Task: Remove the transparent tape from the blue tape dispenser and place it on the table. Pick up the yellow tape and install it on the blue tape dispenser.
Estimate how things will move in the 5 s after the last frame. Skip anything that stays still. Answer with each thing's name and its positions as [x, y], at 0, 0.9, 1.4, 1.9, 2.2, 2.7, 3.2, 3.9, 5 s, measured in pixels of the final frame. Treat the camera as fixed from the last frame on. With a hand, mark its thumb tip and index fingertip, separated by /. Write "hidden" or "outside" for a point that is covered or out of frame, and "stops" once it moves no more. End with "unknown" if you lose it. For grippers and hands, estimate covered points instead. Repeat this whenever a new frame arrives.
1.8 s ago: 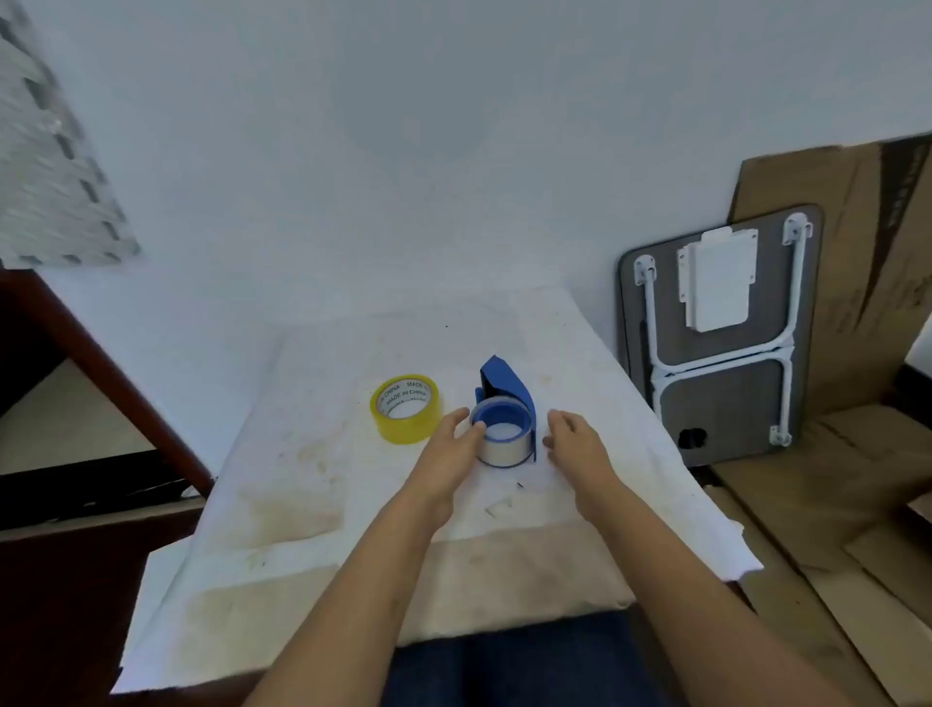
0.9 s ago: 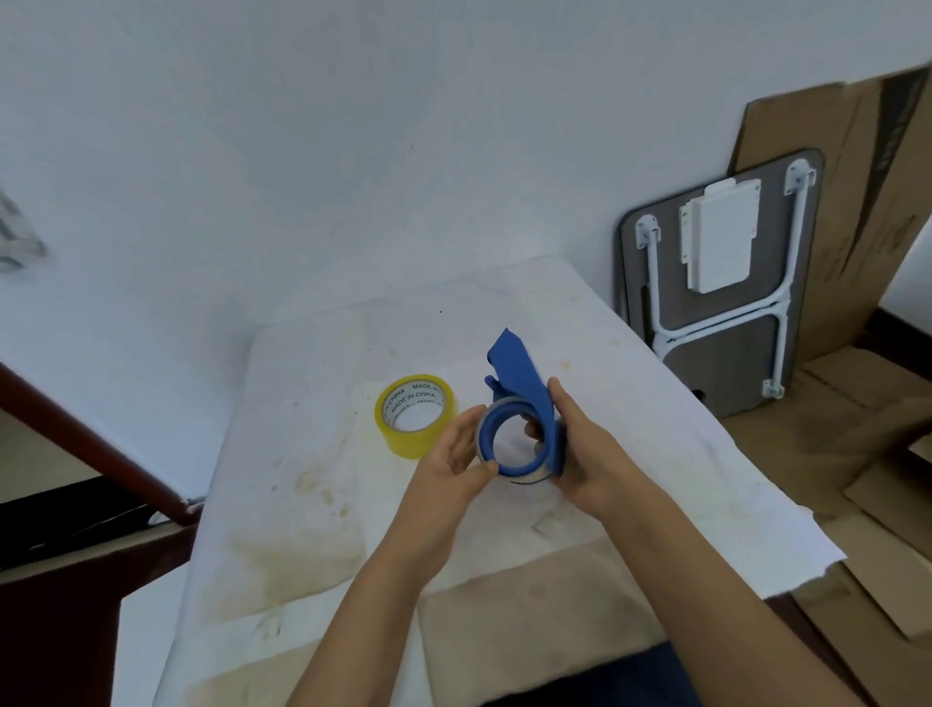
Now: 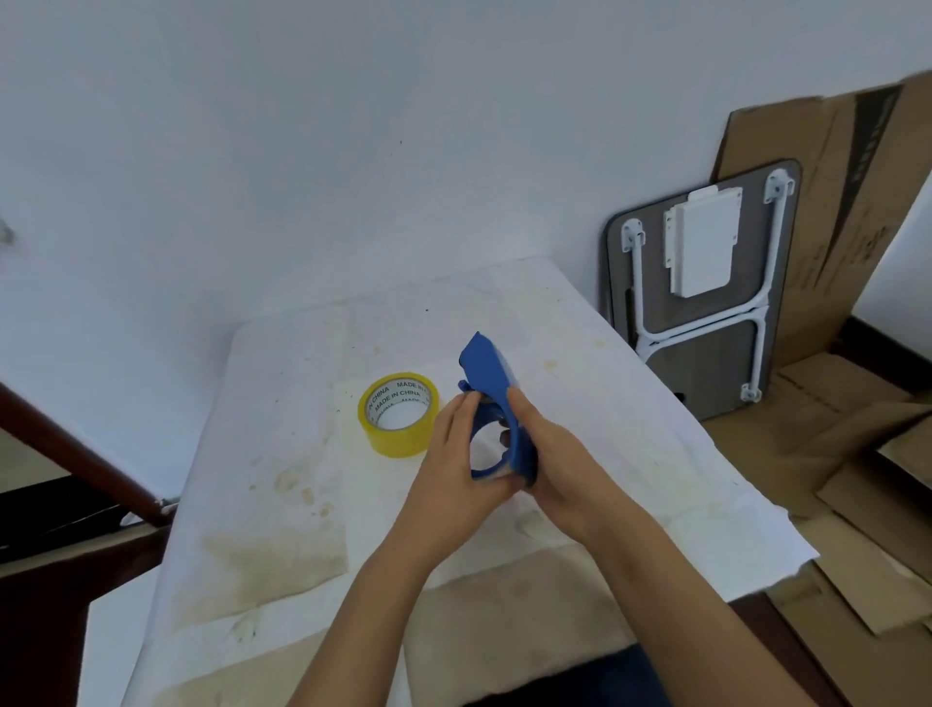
blue tape dispenser: [495, 404] [498, 411] [507, 410] [503, 407] [498, 414] [487, 414] [361, 388] [264, 400] [410, 408]
transparent tape roll: [492, 442] [471, 451] [465, 442] [289, 444] [303, 446] [292, 453] stops
yellow tape roll: [399, 413] [399, 413] [399, 413] [399, 413] [399, 413] [399, 413] [399, 413] [395, 378] [486, 424]
left hand: [530, 467]/[493, 389] [460, 494]/[475, 396] [494, 464]/[443, 387] [326, 460]/[269, 396] [330, 464]/[284, 406] [407, 413]/[431, 416] [316, 401]/[331, 412] [219, 408]/[239, 410] [373, 406]/[396, 419]
right hand: [503, 391]/[479, 406] [496, 401]/[505, 417] [493, 405]/[513, 390] [511, 383]/[508, 385] [501, 388]/[499, 385] [509, 394]/[491, 396] [438, 362]/[412, 383] [409, 377]/[397, 374] [492, 442]/[491, 410]

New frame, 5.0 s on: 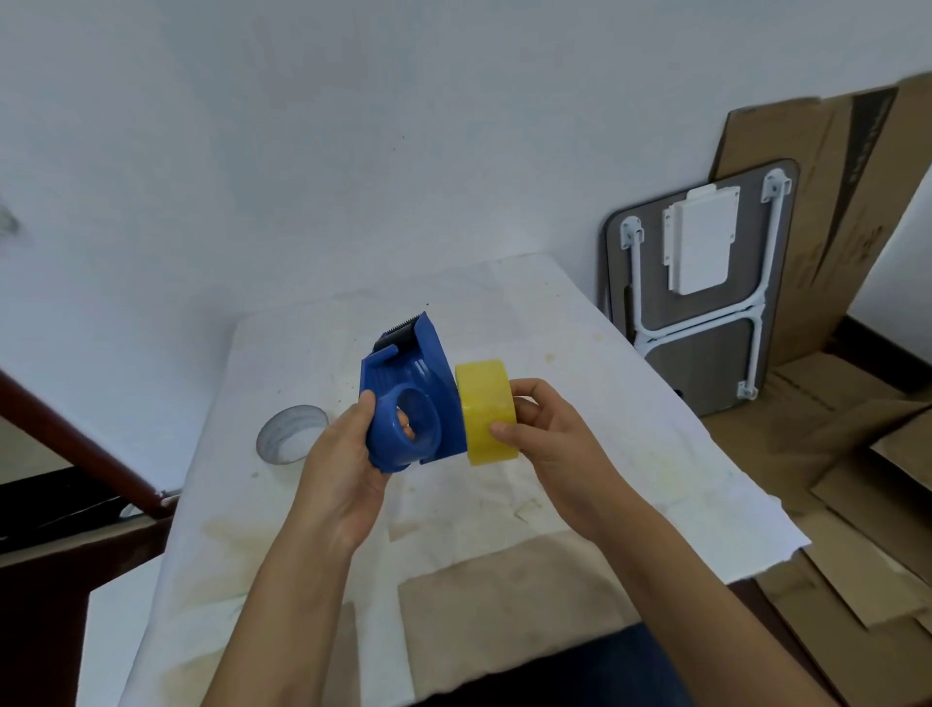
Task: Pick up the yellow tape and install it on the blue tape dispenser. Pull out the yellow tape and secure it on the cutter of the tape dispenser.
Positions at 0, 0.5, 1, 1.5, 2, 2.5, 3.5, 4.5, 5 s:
blue tape dispenser: [412, 395] [408, 398] [415, 403] [417, 403] [431, 389] [451, 387] [452, 403] [462, 426] [459, 441]
yellow tape roll: [486, 413] [475, 411] [469, 424] [459, 427] [450, 434] [470, 432] [460, 446] [455, 471] [462, 483]
left hand: [376, 394]/[398, 406] [383, 398]/[408, 398] [389, 399]/[419, 397] [396, 400]/[428, 402] [409, 397]/[440, 390] [481, 402]/[483, 382] [469, 446]/[473, 417] [461, 454]/[479, 447] [455, 422]/[482, 447]
right hand: [492, 429]/[492, 398] [484, 414]/[483, 389] [472, 418]/[476, 397] [475, 408]/[464, 397] [453, 413]/[463, 381] [463, 420]/[476, 372] [469, 412]/[467, 408] [473, 417]/[474, 421] [471, 415]/[471, 424]

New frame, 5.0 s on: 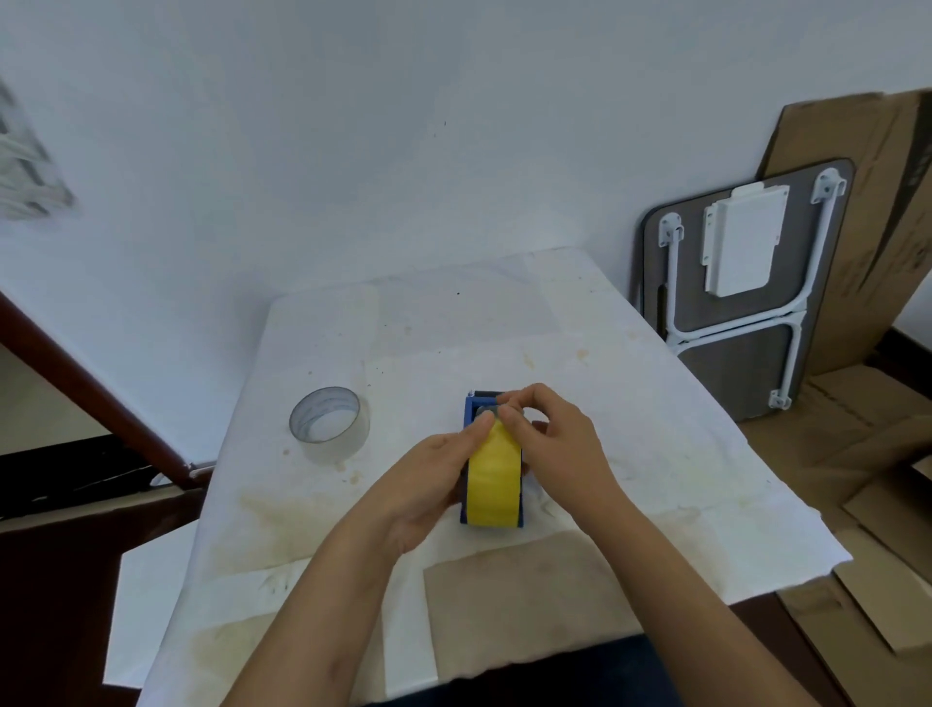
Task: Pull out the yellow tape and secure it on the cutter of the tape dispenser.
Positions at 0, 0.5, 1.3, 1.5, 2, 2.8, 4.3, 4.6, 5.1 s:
blue tape dispenser: [491, 430] [505, 423] [523, 428] [525, 428] [528, 429] [533, 439] [521, 433] [527, 433] [509, 441]
yellow tape roll: [494, 472] [501, 468] [514, 475] [517, 475] [514, 474] [516, 484] [510, 495] [515, 497] [491, 507]
left hand: [489, 411]/[513, 438] [511, 410]/[517, 432] [523, 420]/[530, 441] [521, 416]/[529, 441] [524, 410]/[525, 439] [537, 440]/[535, 446] [548, 450]/[525, 409] [549, 453]/[522, 402] [525, 464]/[518, 409]
right hand: [504, 405]/[503, 415] [522, 400]/[522, 405] [553, 403]/[557, 407] [556, 400]/[560, 404] [560, 393]/[564, 399] [575, 373]/[580, 386] [543, 342]/[549, 356] [562, 331]/[561, 346] [554, 353]/[541, 356]

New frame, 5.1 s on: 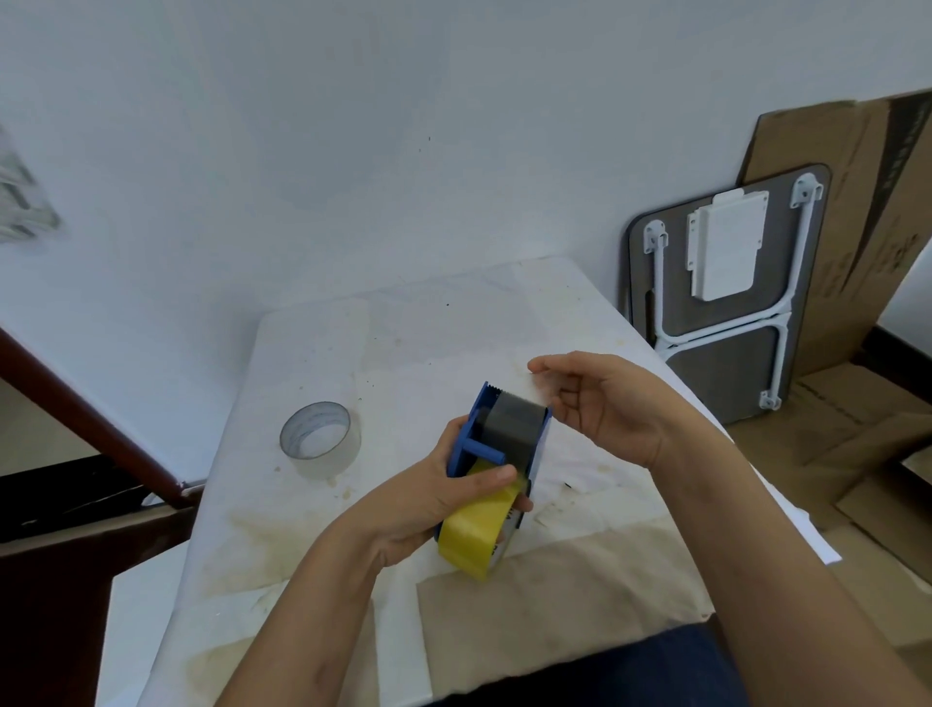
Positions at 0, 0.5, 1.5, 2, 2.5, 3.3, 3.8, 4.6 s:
blue tape dispenser: [498, 452] [503, 455] [499, 452] [508, 430] [540, 416] [516, 415] [498, 370] [485, 341]
yellow tape roll: [482, 519] [485, 518] [477, 520] [484, 501] [503, 474] [527, 400] [537, 368] [524, 329]
left hand: [514, 475]/[507, 420] [520, 475]/[509, 420] [505, 475]/[509, 425] [501, 424]/[523, 436] [513, 374]/[533, 416] [482, 388]/[481, 360] [440, 398]/[446, 390] [431, 373]/[439, 364]
right hand: [540, 364]/[527, 367] [516, 357]/[511, 345] [516, 399]/[508, 399] [525, 377]/[499, 387] [541, 349]/[478, 399] [501, 379]/[514, 368] [487, 387]/[491, 341] [487, 361]/[498, 331]

